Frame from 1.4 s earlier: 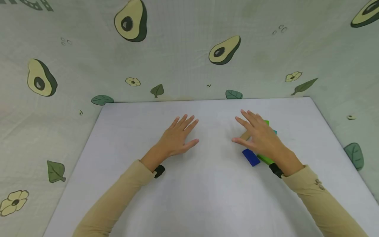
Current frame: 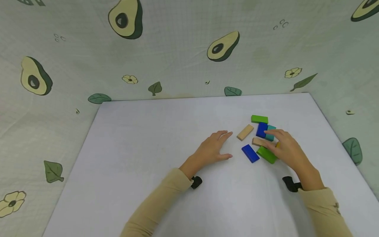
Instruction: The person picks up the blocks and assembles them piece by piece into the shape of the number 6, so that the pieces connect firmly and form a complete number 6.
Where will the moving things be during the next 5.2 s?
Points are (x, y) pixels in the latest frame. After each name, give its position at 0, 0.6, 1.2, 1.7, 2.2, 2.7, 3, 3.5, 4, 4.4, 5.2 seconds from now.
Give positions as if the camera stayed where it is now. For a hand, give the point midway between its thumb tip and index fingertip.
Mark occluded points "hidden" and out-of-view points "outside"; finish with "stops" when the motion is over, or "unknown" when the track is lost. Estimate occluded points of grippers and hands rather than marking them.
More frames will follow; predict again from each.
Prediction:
dark blue block: (250, 153) (250, 153) (250, 154) (250, 153) (242, 148) (219, 140) (205, 137) (189, 133) (182, 129) stops
natural wood block: (261, 142) (261, 142) (260, 142) (260, 142) (259, 140) (249, 135) (234, 132) (215, 127) (204, 123) (200, 120) (199, 117)
left hand: (234, 145) (247, 151) (252, 151) (250, 151) (240, 147) (216, 140) (202, 137) (185, 134) (178, 132) (178, 132) (182, 127)
right hand: (268, 139) (271, 145) (270, 145) (270, 144) (269, 143) (258, 139) (242, 135) (221, 129) (209, 124) (203, 123) (201, 118)

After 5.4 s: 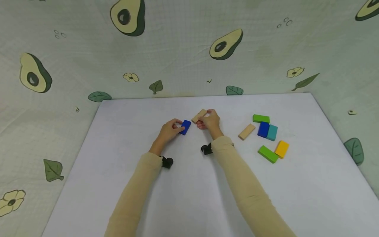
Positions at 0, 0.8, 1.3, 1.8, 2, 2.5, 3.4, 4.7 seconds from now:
right hand: (204, 114) (199, 113) (199, 113) (199, 112) (200, 112) (203, 110) (239, 135) (269, 150)

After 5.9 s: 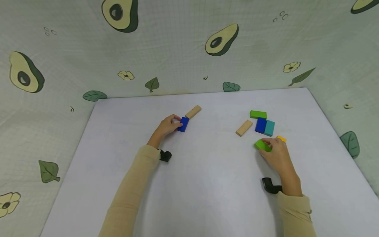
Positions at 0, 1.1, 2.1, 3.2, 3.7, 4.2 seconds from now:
green block: (264, 147) (240, 142) (217, 141) (194, 140) (186, 140) (184, 140)
right hand: (265, 146) (240, 141) (217, 140) (193, 139) (186, 138) (185, 137)

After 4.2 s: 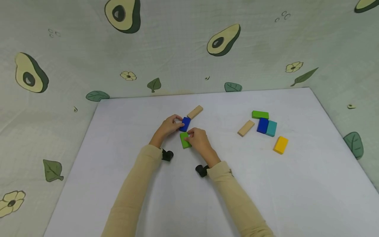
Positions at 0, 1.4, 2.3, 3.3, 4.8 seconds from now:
left hand: (183, 123) (183, 122) (178, 134) (179, 137) (180, 137)
right hand: (187, 137) (186, 136) (192, 135) (242, 121) (276, 128)

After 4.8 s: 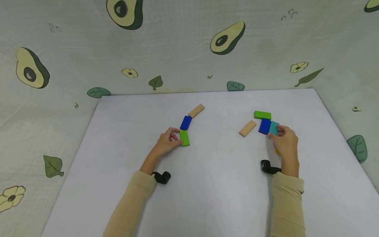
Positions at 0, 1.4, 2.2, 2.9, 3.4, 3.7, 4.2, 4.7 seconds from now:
teal block: (274, 129) (275, 126) (242, 124) (209, 144) (201, 151) (196, 153) (190, 155) (188, 155)
right hand: (278, 130) (282, 126) (247, 125) (213, 145) (204, 153) (200, 154) (194, 155) (192, 154)

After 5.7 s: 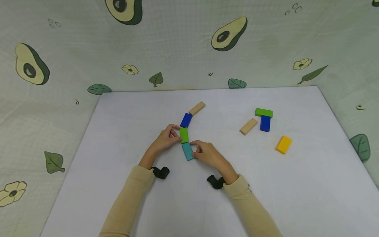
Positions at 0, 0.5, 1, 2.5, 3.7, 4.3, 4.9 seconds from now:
right hand: (191, 151) (191, 151) (192, 150) (228, 128) (291, 138) (290, 144) (289, 146)

